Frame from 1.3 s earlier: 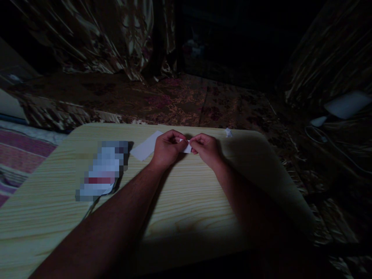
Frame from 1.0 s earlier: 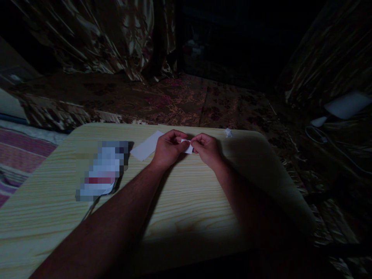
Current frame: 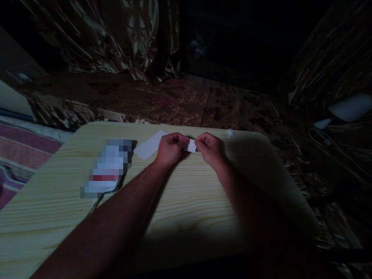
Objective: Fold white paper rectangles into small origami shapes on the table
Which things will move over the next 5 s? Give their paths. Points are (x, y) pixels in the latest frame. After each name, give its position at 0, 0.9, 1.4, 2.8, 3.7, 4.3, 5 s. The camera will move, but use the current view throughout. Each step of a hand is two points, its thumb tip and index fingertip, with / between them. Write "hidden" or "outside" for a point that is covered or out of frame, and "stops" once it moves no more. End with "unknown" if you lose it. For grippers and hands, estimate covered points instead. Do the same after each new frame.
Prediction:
small folded white paper: (191, 146) (196, 145) (197, 144) (189, 141) (188, 140) (189, 137) (191, 140)
left hand: (189, 140)/(188, 143) (195, 140)/(189, 148) (196, 141)/(191, 148) (187, 136)/(185, 138) (196, 144)/(193, 146) (195, 143)/(193, 144) (197, 146)/(196, 145)

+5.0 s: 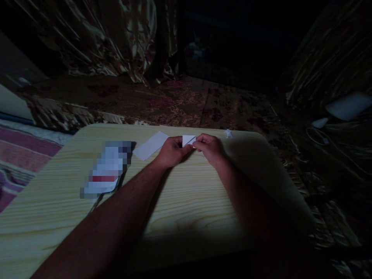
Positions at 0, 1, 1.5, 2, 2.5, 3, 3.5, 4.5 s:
small folded white paper: (189, 140) (190, 142) (185, 137) (184, 137) (181, 140) (184, 147) (186, 145) (186, 142)
left hand: (195, 146)/(193, 146) (194, 147)/(193, 147) (190, 142)/(190, 141) (191, 142)/(190, 143) (189, 144)/(187, 143) (186, 141)/(184, 140) (190, 141)/(188, 141) (187, 140)/(186, 136)
right hand: (194, 143)/(196, 145) (196, 140)/(197, 142) (192, 144)/(193, 145) (192, 145)/(193, 145) (189, 147)/(191, 149) (189, 149)/(190, 152) (193, 146)/(194, 148) (191, 141)/(193, 145)

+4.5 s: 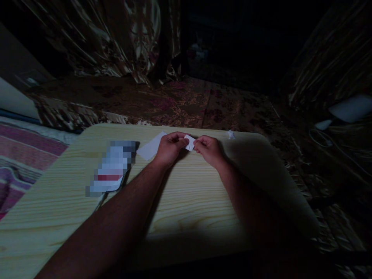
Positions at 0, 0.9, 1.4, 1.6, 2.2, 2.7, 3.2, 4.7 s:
right hand: (194, 142)/(195, 146) (195, 140)/(195, 140) (198, 138)/(198, 142) (197, 138)/(197, 142) (190, 148)/(197, 140) (198, 140)/(196, 137) (198, 140)/(196, 138) (195, 144)/(195, 145)

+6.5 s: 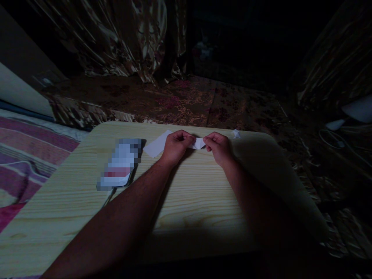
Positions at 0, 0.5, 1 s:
left hand: (195, 138)/(193, 139) (194, 138)/(190, 132) (197, 140)/(198, 134)

